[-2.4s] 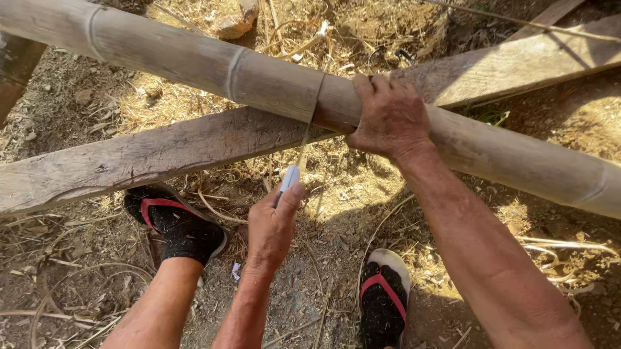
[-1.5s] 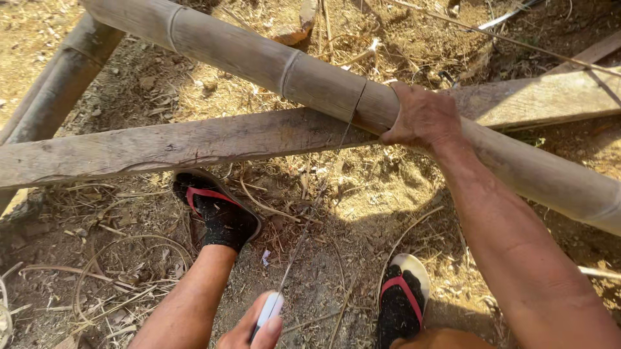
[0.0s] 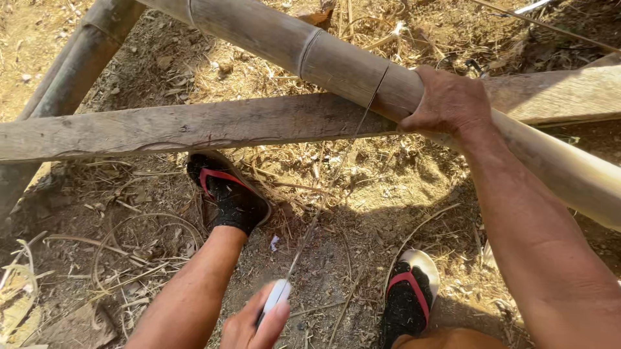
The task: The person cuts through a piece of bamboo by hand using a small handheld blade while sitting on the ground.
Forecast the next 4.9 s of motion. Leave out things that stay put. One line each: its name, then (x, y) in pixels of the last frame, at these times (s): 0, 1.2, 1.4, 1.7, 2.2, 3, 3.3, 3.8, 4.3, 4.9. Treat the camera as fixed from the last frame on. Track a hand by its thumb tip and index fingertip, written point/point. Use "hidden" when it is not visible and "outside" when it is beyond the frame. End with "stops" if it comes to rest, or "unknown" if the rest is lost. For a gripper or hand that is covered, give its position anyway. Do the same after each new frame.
small hand saw with white and black handle: (290, 271) (360, 124) (343, 162) (274, 295) (310, 232) (289, 277) (334, 184) (361, 136) (311, 231) (293, 266)
left hand: (283, 296)/(279, 275) (361, 139)/(356, 159) (335, 181)/(329, 193) (287, 205)/(286, 207) (305, 238)/(300, 226) (287, 239)/(285, 233) (325, 202)/(319, 201) (354, 170)/(346, 187) (304, 216)/(305, 231) (287, 295)/(279, 274)
right hand: (401, 132)/(422, 89) (402, 132)/(421, 91) (400, 131)/(421, 83) (403, 132)/(419, 93) (400, 146)/(409, 92) (400, 149)/(412, 95) (399, 150)/(414, 104) (398, 136)/(420, 89) (401, 139)/(420, 93) (403, 141)/(421, 96)

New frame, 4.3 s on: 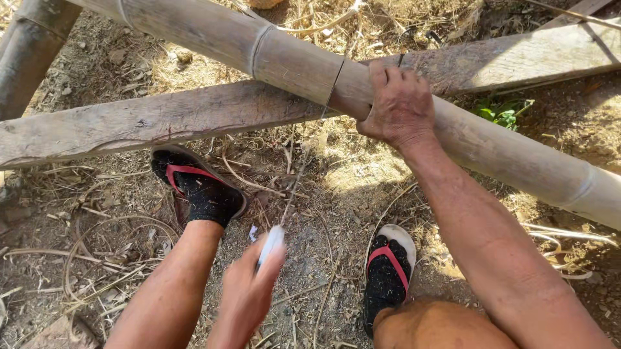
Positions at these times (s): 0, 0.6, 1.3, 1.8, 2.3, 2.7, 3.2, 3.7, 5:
small hand saw with white and black handle: (282, 220) (268, 257) (290, 206) (318, 133) (269, 269) (328, 116) (291, 197) (324, 116) (301, 170)
left hand: (273, 205)/(277, 220) (262, 287)/(255, 267) (271, 205)/(272, 215) (314, 156)/(307, 161) (268, 298)/(262, 274) (319, 146)/(317, 162) (287, 179)/(285, 186) (322, 136)/(316, 137) (303, 177)/(297, 170)
right hand: (366, 119)/(379, 70) (367, 121)/(381, 73) (369, 123)/(381, 70) (368, 126)/(381, 73) (367, 130)/(378, 79) (369, 128)/(382, 70) (368, 123)/(380, 69) (364, 127)/(378, 72) (366, 133)/(375, 77)

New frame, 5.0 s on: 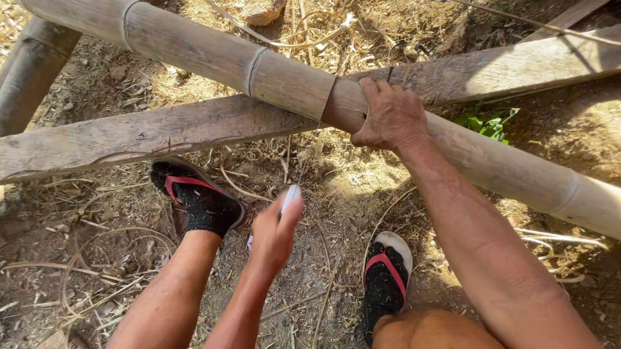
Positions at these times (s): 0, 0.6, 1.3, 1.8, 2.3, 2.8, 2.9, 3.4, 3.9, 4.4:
small hand saw with white and black handle: (298, 180) (255, 301) (252, 315) (317, 137) (295, 198) (268, 260) (251, 302) (315, 145) (302, 168) (259, 281)
left hand: (300, 186)/(294, 180) (255, 221)/(257, 220) (249, 209)/(254, 225) (311, 163)/(311, 184) (301, 184)/(303, 196) (266, 296)/(257, 270) (255, 320)/(241, 299) (309, 167)/(310, 189) (305, 178)/(292, 175) (261, 302)/(249, 278)

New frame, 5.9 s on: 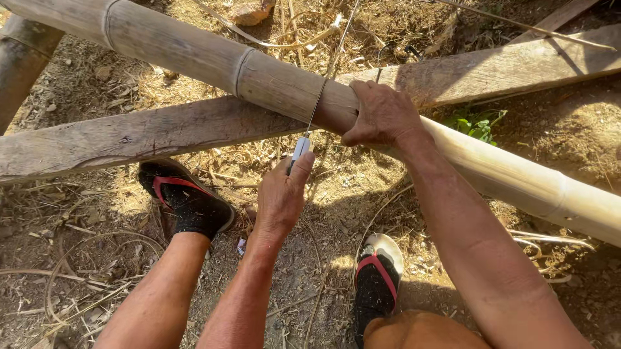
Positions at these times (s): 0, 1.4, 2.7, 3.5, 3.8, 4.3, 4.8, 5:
small hand saw with white and black handle: (308, 131) (306, 151) (297, 174) (295, 175) (298, 164) (293, 173) (304, 152) (305, 156)
left hand: (305, 156)/(306, 184) (298, 176)/(301, 201) (293, 203)/(293, 209) (293, 204)/(287, 195) (286, 210)/(286, 215) (290, 202)/(291, 202) (300, 174)/(301, 174) (301, 177)/(296, 180)
right hand: (349, 144)/(360, 106) (354, 138)/(363, 92) (351, 142)/(362, 101) (350, 143)/(361, 102) (352, 137)/(362, 96) (348, 137)/(358, 98) (350, 144)/(360, 103) (348, 140)/(360, 104)

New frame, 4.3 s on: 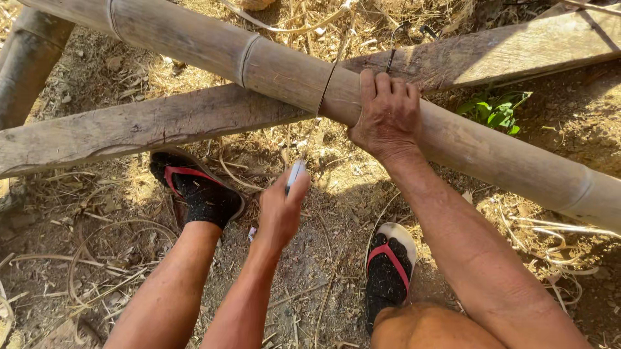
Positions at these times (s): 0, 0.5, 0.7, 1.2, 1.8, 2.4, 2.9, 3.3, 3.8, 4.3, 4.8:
small hand saw with white and black handle: (303, 156) (313, 133) (314, 137) (272, 272) (262, 295) (297, 180) (322, 118) (260, 284) (321, 117) (286, 205) (274, 255)
left hand: (300, 185)/(301, 186) (309, 156)/(311, 156) (310, 159)/(306, 163) (270, 287)/(263, 268) (250, 234)/(261, 247) (283, 199)/(291, 209) (320, 144)/(320, 171) (262, 303)/(251, 286) (316, 139)/(317, 163) (287, 239)/(285, 227) (261, 207)/(264, 226)

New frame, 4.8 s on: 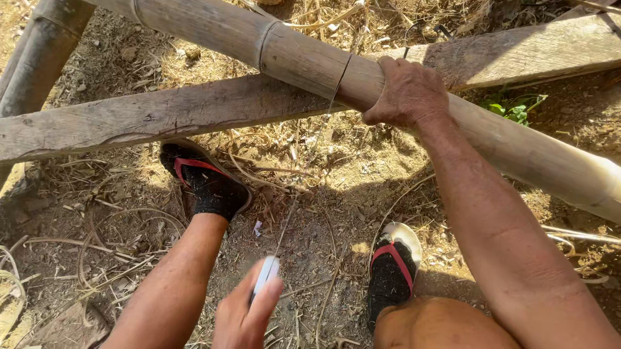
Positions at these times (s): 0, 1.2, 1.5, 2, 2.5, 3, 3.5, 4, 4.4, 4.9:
small hand saw with white and black handle: (278, 249) (329, 111) (287, 210) (329, 111) (270, 258) (315, 143) (313, 135) (331, 97) (310, 158) (306, 156)
left hand: (266, 201)/(268, 221) (321, 138)/(323, 151) (285, 202)/(289, 218) (329, 127)/(330, 144) (275, 272)/(261, 254) (306, 176)/(309, 187) (315, 146)/(313, 171) (329, 120)/(329, 133) (307, 180)/(312, 191) (306, 193)/(305, 204)
right hand: (367, 119)/(384, 77) (371, 117)/(386, 74) (367, 116)/(384, 73) (374, 113)/(388, 71) (371, 112)/(384, 67) (367, 111)/(384, 62) (368, 114)/(382, 70) (372, 113)/(384, 62) (370, 116)/(381, 66) (370, 122)/(384, 78)

